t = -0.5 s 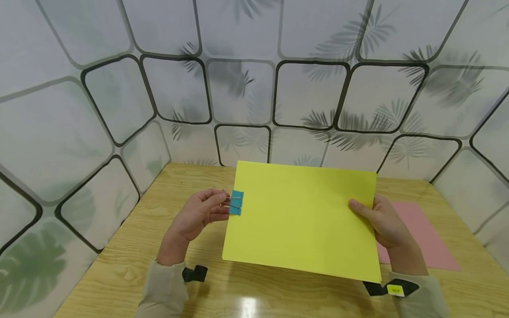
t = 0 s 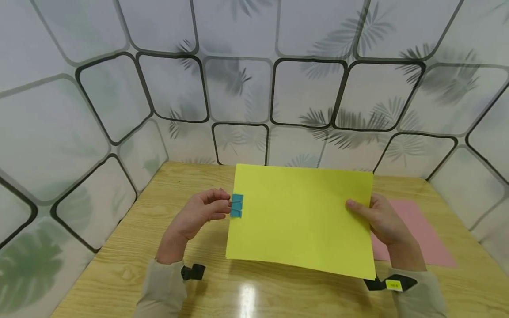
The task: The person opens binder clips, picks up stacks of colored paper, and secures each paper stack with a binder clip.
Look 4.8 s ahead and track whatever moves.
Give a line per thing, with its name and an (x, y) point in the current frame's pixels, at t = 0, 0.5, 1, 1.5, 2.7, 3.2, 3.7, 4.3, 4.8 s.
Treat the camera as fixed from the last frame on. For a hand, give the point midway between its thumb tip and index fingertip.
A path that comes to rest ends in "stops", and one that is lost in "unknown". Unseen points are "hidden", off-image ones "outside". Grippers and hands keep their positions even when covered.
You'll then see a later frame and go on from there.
yellow paper stack: (302, 219) (302, 219) (305, 224) (303, 232) (302, 242) (302, 243) (302, 245) (302, 249) (302, 252)
teal binder clip: (236, 206) (239, 210) (243, 219) (244, 223) (248, 233) (248, 235) (247, 237) (247, 239) (246, 242)
left hand: (229, 201) (232, 206) (237, 215) (238, 222) (239, 233) (242, 232) (241, 234) stops
right hand: (344, 199) (345, 206) (348, 215) (347, 217) (349, 224) (348, 228) (351, 233) (350, 235) (350, 238)

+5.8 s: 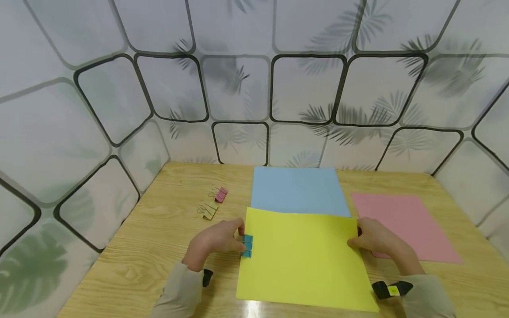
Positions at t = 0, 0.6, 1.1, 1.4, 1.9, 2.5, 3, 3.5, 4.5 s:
left hand: (245, 242) (244, 246) (244, 245) (245, 244) (245, 243) (243, 244) (244, 243) (243, 240) (238, 235)
right hand: (352, 240) (352, 243) (353, 243) (353, 242) (354, 242) (354, 243) (355, 243) (354, 242) (328, 201)

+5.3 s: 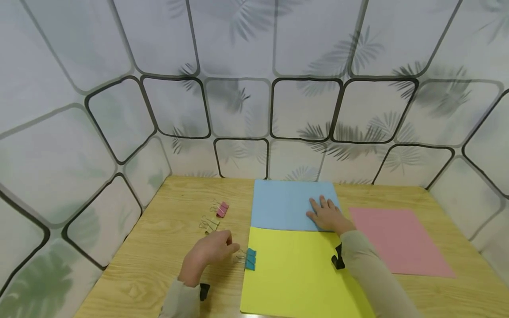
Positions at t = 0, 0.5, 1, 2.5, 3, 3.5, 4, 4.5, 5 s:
pale yellow binder clip: (212, 228) (212, 228) (212, 228) (215, 228) (219, 211) (217, 203) (217, 204) stops
left hand: (235, 247) (233, 246) (222, 240) (207, 218) (208, 214) (209, 209) stops
right hand: (309, 205) (309, 205) (309, 206) (310, 205) (309, 204) (309, 205) (316, 204) (327, 203) (328, 203)

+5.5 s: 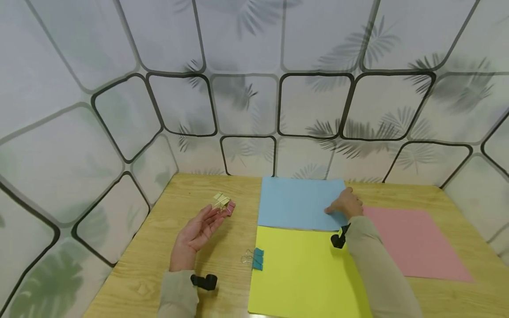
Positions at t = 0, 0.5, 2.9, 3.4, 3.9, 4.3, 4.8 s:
blue paper stack: (304, 203) (302, 203) hidden (312, 217) (311, 217) stops
pale yellow binder clip: (223, 200) (223, 200) (235, 205) (242, 208) (246, 211) (248, 213) (249, 215)
left hand: (215, 207) (216, 206) (226, 208) (234, 209) (237, 210) stops

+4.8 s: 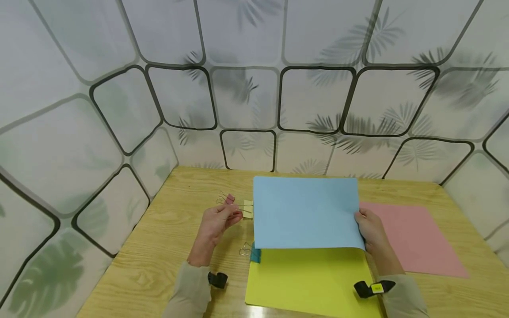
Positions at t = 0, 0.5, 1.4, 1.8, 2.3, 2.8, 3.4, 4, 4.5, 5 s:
blue paper stack: (307, 213) (305, 212) (300, 214) (301, 214) (304, 215) (310, 203) (310, 194) (310, 188) stops
pale yellow binder clip: (248, 209) (249, 209) (249, 211) (250, 211) (252, 212) (257, 199) (261, 189) stops
left hand: (237, 206) (238, 206) (241, 208) (241, 206) (242, 207) (248, 195) (252, 184) stops
right hand: (355, 210) (354, 210) (351, 209) (352, 208) (354, 207) (362, 197) (361, 190) (361, 188) stops

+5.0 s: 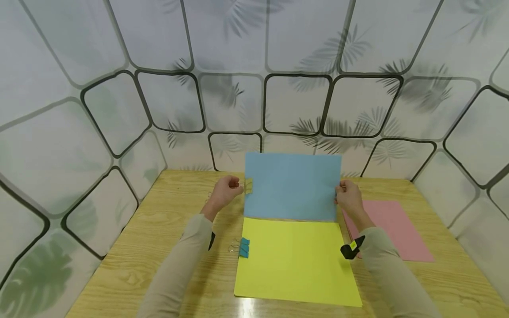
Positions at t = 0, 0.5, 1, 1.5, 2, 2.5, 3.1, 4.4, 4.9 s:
left hand: (241, 184) (243, 186) (243, 188) (244, 191) stops
right hand: (337, 185) (336, 191) (336, 194) (335, 197) (334, 198) (332, 197) stops

